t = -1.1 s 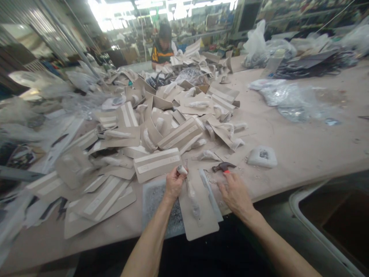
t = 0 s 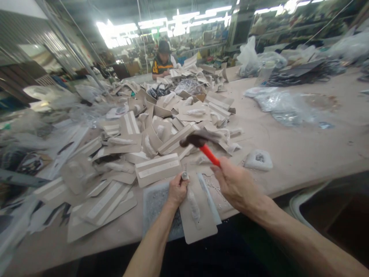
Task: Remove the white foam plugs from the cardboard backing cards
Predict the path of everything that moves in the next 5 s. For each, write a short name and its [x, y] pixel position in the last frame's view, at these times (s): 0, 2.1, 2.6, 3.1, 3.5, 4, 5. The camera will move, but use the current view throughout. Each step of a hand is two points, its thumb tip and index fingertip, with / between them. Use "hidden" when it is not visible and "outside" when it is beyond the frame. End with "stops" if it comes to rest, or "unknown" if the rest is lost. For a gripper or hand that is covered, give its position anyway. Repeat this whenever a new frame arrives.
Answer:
claw hammer with red and black handle: [222, 167] hidden [229, 194] [229, 194] [230, 194] [224, 191] [227, 185]
metal punch wrapped in white tape: [184, 177] [169, 185] [161, 186] [182, 175] [184, 175] [187, 179] [188, 179]
beige card with white-wrapped handle: [158, 169] hidden [197, 209] stops
left hand: [188, 181]/[189, 177] [173, 185]/[172, 180] [165, 184]/[164, 182] [188, 176]/[186, 174] [189, 176]/[188, 174] [191, 181]/[191, 177] [191, 181]/[192, 178]

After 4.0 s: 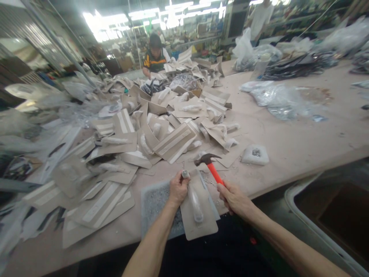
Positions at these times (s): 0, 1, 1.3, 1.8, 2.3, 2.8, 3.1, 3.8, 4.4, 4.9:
claw hammer with red and black handle: [223, 186] [225, 180] [234, 184] [234, 184] [234, 184] [234, 184] [234, 184] [234, 184] [234, 184] [224, 169]
metal punch wrapped in white tape: [184, 175] [186, 175] [185, 174] [165, 166] [178, 172] [183, 174] stops
left hand: [189, 177]/[189, 174] [189, 178]/[190, 174] [191, 176]/[188, 172] [171, 166]/[169, 163] [184, 173]/[182, 170] [187, 175]/[186, 173] [188, 176]/[187, 173] [189, 175]/[187, 173] [188, 178]/[189, 175] [188, 178]/[189, 175]
right hand: [217, 185]/[219, 190] [223, 181]/[225, 183] [205, 204]/[193, 198] [189, 190]/[190, 179] [186, 191]/[187, 184] [187, 191]/[190, 194] [188, 192]/[190, 193] [189, 194]/[192, 194] [225, 180]/[228, 175] [218, 173]/[221, 177]

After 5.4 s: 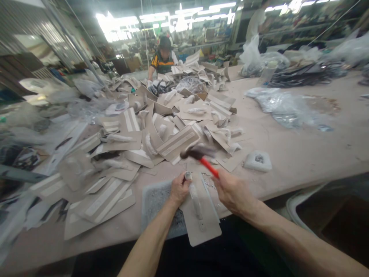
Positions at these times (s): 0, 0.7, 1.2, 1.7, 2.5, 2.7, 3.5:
claw hammer with red and black handle: [218, 175] [233, 191] stops
metal punch wrapped in white tape: [188, 177] [189, 176] [181, 178] [174, 180] [167, 180] [164, 181] [181, 175]
beige card with white-wrapped handle: [199, 211] [199, 211] [188, 194] hidden hidden hidden hidden
beige card with white-wrapped handle: [208, 159] [208, 159] [208, 159] [208, 159] [198, 194] [196, 207] [197, 211]
right hand: [217, 175]/[217, 179] [214, 193]/[208, 177] [198, 173]/[191, 169] [163, 182]/[166, 175] [203, 179]/[200, 172] [189, 197]/[190, 185] [187, 195]/[189, 196]

